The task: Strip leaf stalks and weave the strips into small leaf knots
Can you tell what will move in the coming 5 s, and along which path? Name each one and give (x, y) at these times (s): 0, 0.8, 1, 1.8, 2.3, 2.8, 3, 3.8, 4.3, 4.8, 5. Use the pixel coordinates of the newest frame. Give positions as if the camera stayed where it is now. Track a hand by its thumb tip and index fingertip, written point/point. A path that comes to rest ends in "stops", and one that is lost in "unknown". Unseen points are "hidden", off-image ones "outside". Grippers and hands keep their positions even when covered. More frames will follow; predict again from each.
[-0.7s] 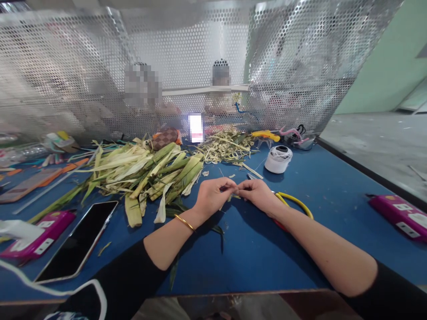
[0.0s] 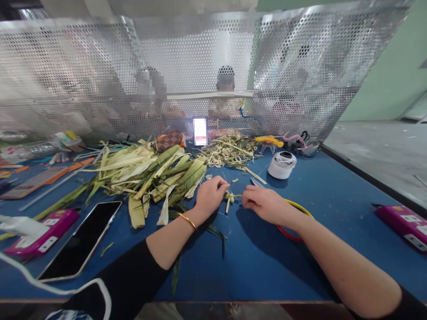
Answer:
small woven leaf knot: (230, 197) (224, 196) (226, 193) (234, 201) (239, 190) (234, 190) (236, 193) (237, 198) stops
left hand: (227, 185)/(227, 190) (219, 184)/(220, 188) (220, 184)/(220, 188) (233, 183)/(234, 183) (233, 177)/(237, 193) (238, 190)/(237, 190) (239, 194)/(238, 190) (243, 199)/(233, 184) (241, 203)/(234, 180) (246, 198)/(239, 196) (246, 197)/(242, 199)
right hand: (249, 205)/(247, 210) (233, 206)/(238, 211) (240, 196)/(239, 197) (237, 189)/(237, 198) (246, 179)/(243, 187) (254, 172)/(249, 176) (253, 175)/(252, 173) (244, 185)/(245, 193) (238, 192)/(236, 198) (246, 183)/(248, 190) (245, 183)/(247, 191)

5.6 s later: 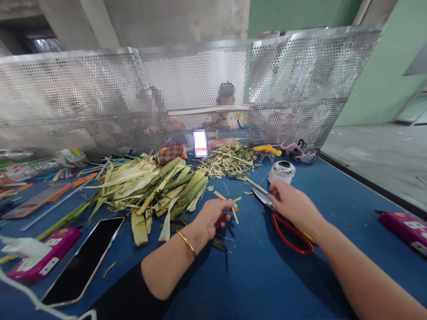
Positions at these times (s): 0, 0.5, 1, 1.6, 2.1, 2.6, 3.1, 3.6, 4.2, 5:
small woven leaf knot: (233, 205) (219, 199) (217, 193) (213, 186) (215, 187) (219, 189) (219, 189) (219, 189) (219, 189) (216, 184)
scissors with red and yellow handles: (279, 217) (280, 214) (253, 202) (253, 204) (250, 207) (250, 207) (248, 209) (248, 209) (247, 213) (255, 204)
left hand: (236, 203)/(236, 208) (222, 195)/(220, 199) unknown
right hand: (271, 199)/(271, 198) (287, 223)/(276, 207) (250, 199)/(242, 203) (243, 212)/(245, 214) (241, 215)/(244, 216) (238, 212)/(244, 217) (237, 215)/(242, 218) (236, 214)/(239, 220) (238, 214)/(235, 219) (256, 195)/(243, 207)

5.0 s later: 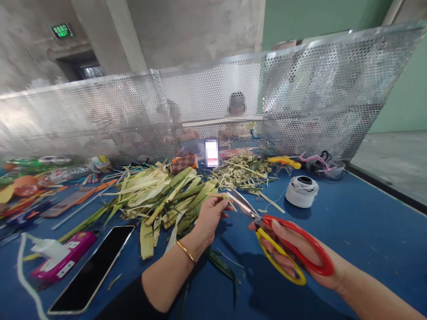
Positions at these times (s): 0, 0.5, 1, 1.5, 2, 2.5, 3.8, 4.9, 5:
scissors with red and yellow handles: (268, 229) (267, 230) (267, 231) (265, 231) (275, 215) (268, 222) (258, 236) (273, 220) (272, 221)
left hand: (230, 200)/(231, 200) (231, 202)/(231, 195) (231, 204)/(232, 196) (230, 204)/(227, 197) (228, 200)/(227, 199) (228, 200)/(225, 198) (227, 202)/(228, 201) (231, 200)/(226, 194) (229, 199)/(224, 192)
right hand: (269, 220)/(254, 230) (266, 219)/(254, 232) (261, 219)/(250, 231) (261, 220)/(249, 231) (273, 209)/(260, 208) (263, 222)/(255, 213) (252, 241)/(249, 223) (261, 227)/(260, 209) (259, 228)/(260, 210)

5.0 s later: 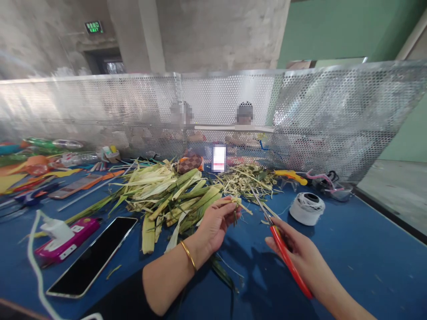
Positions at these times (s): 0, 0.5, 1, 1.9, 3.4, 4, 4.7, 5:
small woven leaf knot: (238, 204) (225, 194) (227, 194) (233, 198) (234, 200) (239, 207) (243, 219) (243, 220)
scissors with red and yellow handles: (277, 234) (268, 247) (270, 243) (276, 244) (274, 246) (285, 238) (283, 245) (284, 247)
left hand: (236, 206)/(232, 198) (223, 196)/(220, 190) (225, 197)/(221, 192) (231, 202)/(228, 195) (233, 203)/(229, 196) (239, 206)/(238, 203) (244, 214)/(243, 218) (245, 216)/(242, 219)
right hand: (264, 239)/(264, 221) (262, 255)/(258, 235) (263, 251)/(258, 233) (263, 247)/(257, 238) (258, 249)/(257, 249) (273, 241)/(266, 225) (271, 255)/(270, 256) (274, 257)/(266, 246)

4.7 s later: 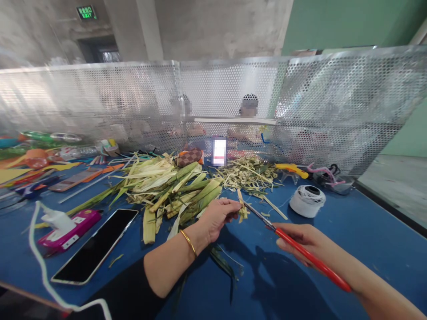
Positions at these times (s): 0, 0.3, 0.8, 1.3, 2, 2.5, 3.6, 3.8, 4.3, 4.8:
small woven leaf knot: (243, 211) (243, 212) (243, 212) (243, 212) (243, 203) (250, 208) (264, 224) (262, 225) (256, 218) (256, 225)
left hand: (243, 206)/(242, 210) (244, 208)/(242, 211) (243, 208)/(243, 210) (245, 208)/(242, 210) (244, 206)/(240, 200) (247, 204)/(247, 209) (272, 230)/(263, 227) (273, 232)/(265, 231) (264, 223)/(257, 223) (268, 228)/(262, 233)
right hand: (270, 245)/(269, 246) (273, 247)/(265, 237) (271, 248)/(263, 236) (272, 245)/(268, 245) (277, 238)/(272, 223) (275, 229)/(268, 218) (265, 229)/(263, 228) (265, 232)/(263, 229) (260, 232)/(259, 231) (256, 235)/(258, 251)

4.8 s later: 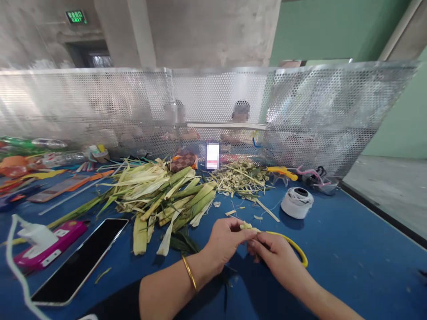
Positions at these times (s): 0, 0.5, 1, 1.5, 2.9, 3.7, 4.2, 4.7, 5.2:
small woven leaf knot: (249, 228) (249, 227) (249, 226) (250, 226) (247, 231) (248, 223) (253, 220) (250, 223) (253, 221)
left hand: (260, 231)/(255, 236) (258, 227)/(254, 235) (256, 226)/(251, 235) (249, 212)/(248, 234) (245, 218)/(248, 233) (261, 231)/(253, 236) (251, 214)/(250, 232) (258, 228)/(252, 233) (251, 219)/(250, 227)

